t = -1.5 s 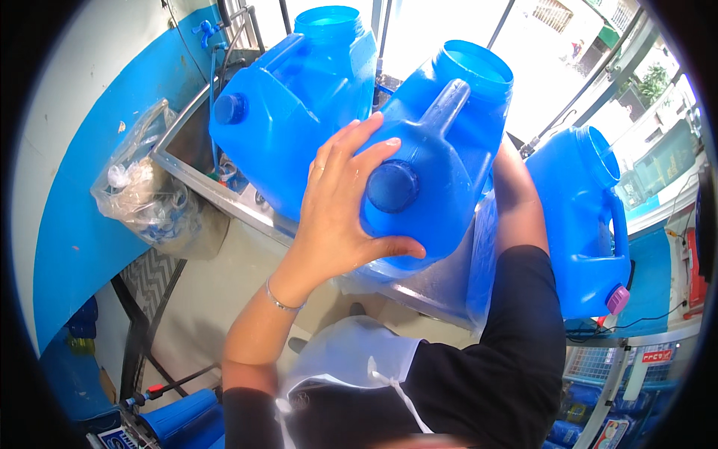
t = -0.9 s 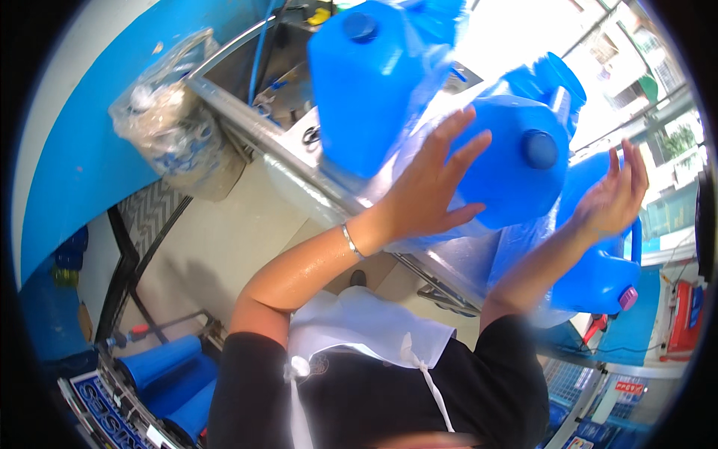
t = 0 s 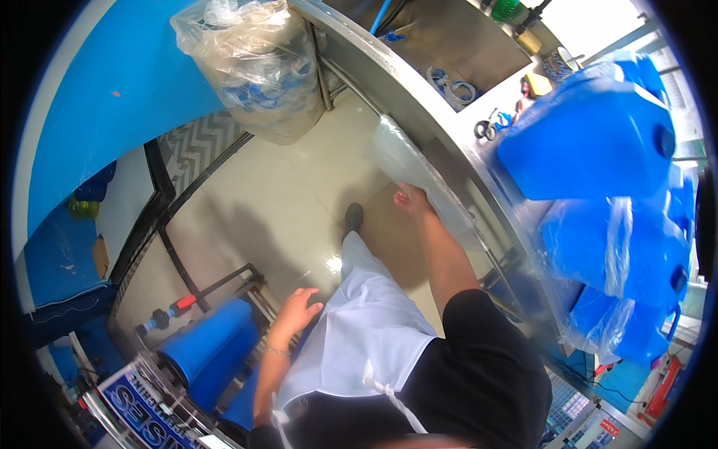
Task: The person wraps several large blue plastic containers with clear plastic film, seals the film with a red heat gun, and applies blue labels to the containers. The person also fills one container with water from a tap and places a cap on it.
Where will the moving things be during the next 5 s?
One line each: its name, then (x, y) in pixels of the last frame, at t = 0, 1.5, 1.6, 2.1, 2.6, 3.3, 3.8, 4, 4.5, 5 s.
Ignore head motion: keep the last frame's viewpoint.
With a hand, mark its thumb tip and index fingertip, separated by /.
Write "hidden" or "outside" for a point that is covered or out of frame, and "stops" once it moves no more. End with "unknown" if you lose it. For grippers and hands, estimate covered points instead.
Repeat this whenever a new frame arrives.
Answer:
clear plastic bag: (417, 180) (403, 180) (405, 181) (408, 189) (417, 232) (389, 310) (393, 306) (357, 304) (343, 317) (310, 307)
left hand: (320, 305)/(314, 290) (355, 201)/(362, 199) (356, 205)/(361, 210) (404, 215)/(412, 220) (372, 188)/(377, 184) (407, 164)/(413, 162) (328, 309)/(346, 315) (329, 331)/(329, 343) (391, 296)/(380, 300) (329, 359)/(326, 348)
right hand: (402, 181)/(402, 185) (382, 192)/(377, 192) (387, 195)/(384, 189) (397, 248)/(400, 244) (433, 336)/(431, 331) (328, 438)/(331, 437) (330, 373)/(340, 371) (326, 363)/(338, 383) (314, 373)/(318, 368) (312, 346)/(343, 375)

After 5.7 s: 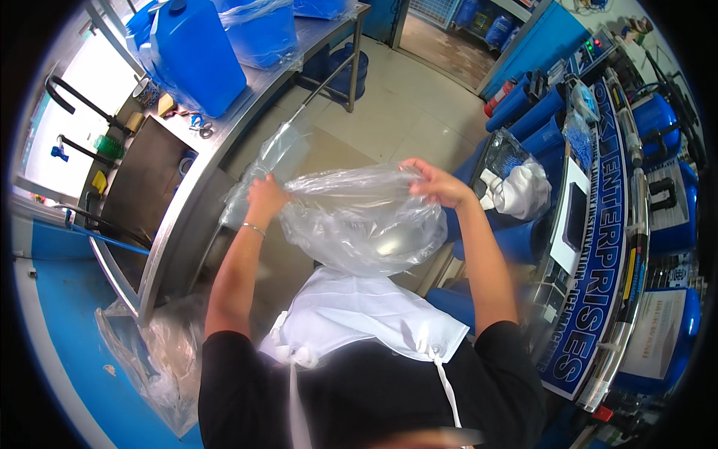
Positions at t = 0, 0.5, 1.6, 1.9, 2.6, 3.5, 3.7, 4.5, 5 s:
blue water container with dark cap: (193, 56) (193, 56) (193, 56) (193, 56) (193, 56) (260, 51) (256, 41) (221, 138) (254, 104)
clear plastic bag: (361, 219) (335, 222) (336, 229) (307, 203) (242, 196) (175, 183) (189, 180) (155, 223) (158, 186)
left hand: (287, 189)/(274, 172) (267, 206)/(259, 193) (277, 258)/(280, 253) (248, 243)/(241, 238) (188, 249)/(182, 239) (127, 163)/(129, 144) (134, 184)/(123, 167) (118, 172)/(123, 160) (126, 103)/(136, 83)
right hand: (414, 188)/(406, 176) (390, 205)/(375, 183) (393, 176)/(381, 168) (372, 167)/(359, 154) (277, 98)/(268, 89) (332, 74)/(338, 56) (355, 75)/(352, 63) (308, 152)/(309, 143) (350, 150)/(351, 138)

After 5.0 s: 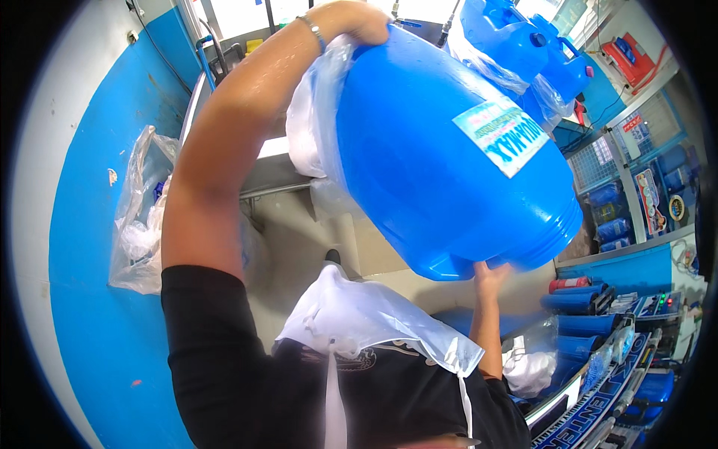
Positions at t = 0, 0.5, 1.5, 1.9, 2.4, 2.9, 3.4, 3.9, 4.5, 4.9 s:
blue water container with dark cap: (449, 152) (432, 186) (312, 147) (318, 181) (318, 173) (321, 92) (286, 80) (286, 86) (332, 103) (444, 84)
clear plastic bag: (316, 118) (320, 104) (245, 131) (203, 175) (247, 178) (248, 129) (239, 127) (236, 137) (330, 228) (442, 152)
left hand: (363, 31)/(380, 26) (438, 125)/(475, 117) (235, 231)/(240, 216) (195, 91)/(208, 70) (270, 43)/(292, 34) (264, 153)/(259, 127) (260, 171)/(241, 129) (277, 194)/(277, 179) (341, 212)/(342, 112) (468, 135)/(471, 55)
right hand: (472, 252)/(480, 244) (461, 258)/(471, 248) (344, 227)/(350, 226) (374, 253)/(384, 230) (371, 225)/(383, 193) (294, 51)/(327, 55) (279, 84)/(308, 21) (237, 96)/(263, 33) (346, 192)/(349, 138) (482, 238)/(504, 216)

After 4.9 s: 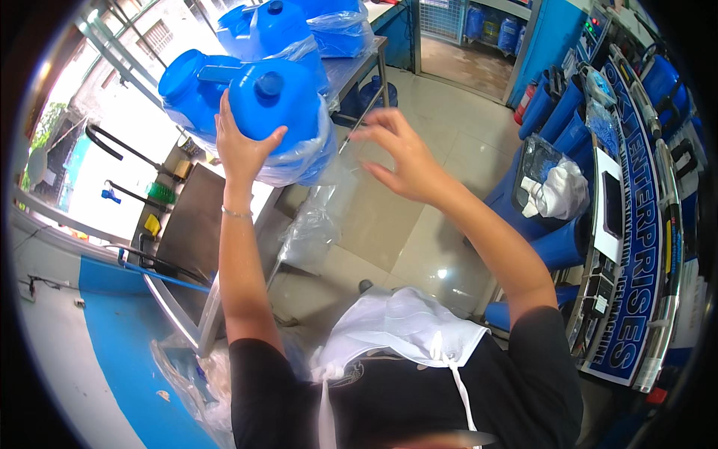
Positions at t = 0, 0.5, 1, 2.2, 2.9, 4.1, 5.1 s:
blue water container with dark cap: (252, 116) (250, 95) (247, 95) hidden hidden hidden hidden
clear plastic bag: (286, 157) (269, 116) (270, 116) hidden hidden hidden hidden
blue printed cap seal: hidden hidden hidden hidden hidden (567, 114) (577, 94)
left hand: (287, 128)/(228, 90) (248, 72)/(210, 56) (234, 74)/(204, 63) (574, 113)/(579, 115) (597, 132)/(597, 130) (571, 114)/(574, 117) (583, 99)/(582, 101)
right hand: (368, 170)/(354, 142) (443, 230)/(443, 214) (435, 223)/(438, 212) (598, 131)/(606, 120) (598, 142)/(606, 138) (594, 135)/(598, 134) (588, 101)/(599, 97)

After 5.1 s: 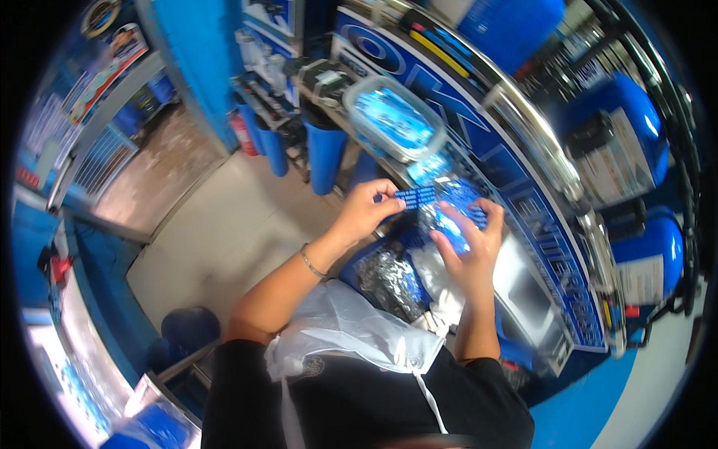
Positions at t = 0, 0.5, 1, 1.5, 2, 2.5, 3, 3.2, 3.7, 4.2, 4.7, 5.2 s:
blue printed cap seal: (415, 199) (246, 259) (144, 324) (128, 402) hidden hidden hidden hidden hidden hidden hidden hidden
blue printed cap seal: (477, 216) (259, 218) (127, 290) (112, 385) hidden hidden hidden hidden hidden hidden hidden hidden
blue printed cap seal: (379, 199) (230, 271) (141, 347) (144, 423) hidden hidden hidden hidden hidden hidden hidden hidden
left hand: (403, 204)/(399, 206) (245, 272)/(237, 268) (138, 334)/(138, 332) (133, 413)/(134, 412) unknown
right hand: (434, 233)/(449, 204) (253, 258)/(251, 246) (141, 325)/(139, 321) (125, 402)/(123, 400) unknown

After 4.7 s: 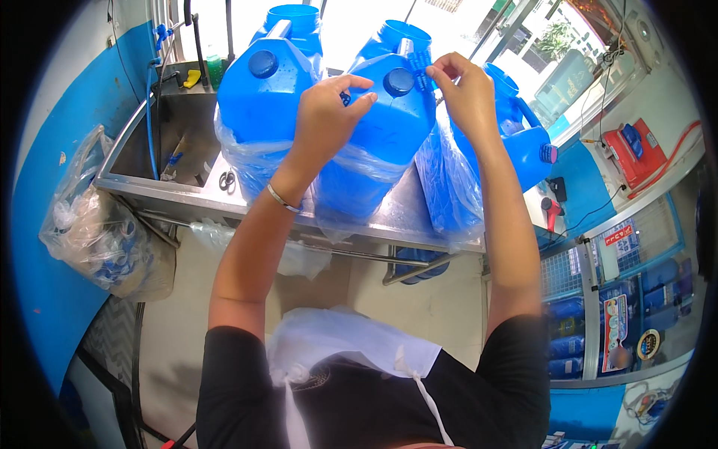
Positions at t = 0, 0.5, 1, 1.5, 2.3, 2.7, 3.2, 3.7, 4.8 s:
blue printed cap seal: (422, 70) (396, 78) (397, 82) hidden hidden (400, 81) stops
blue printed cap seal: (344, 99) (339, 98) (334, 98) (328, 98) (259, 75) (244, 67) (258, 63) (260, 65) (457, 98)
left hand: (376, 101)/(364, 86) (408, 95)/(401, 60) (402, 98)/(393, 65) (315, 70)/(348, 62) (272, 79)/(268, 78) (247, 60)/(238, 62) (271, 56)/(257, 49) (276, 72)/(253, 51) (477, 232)/(479, 230)
right hand: (433, 70)/(438, 72) (407, 84)/(407, 79) (412, 85)/(415, 57) (341, 99)/(351, 78) (317, 73)/(315, 61) (309, 101)/(308, 95) (331, 131)/(325, 125) (352, 179)/(346, 172) (513, 228)/(512, 225)

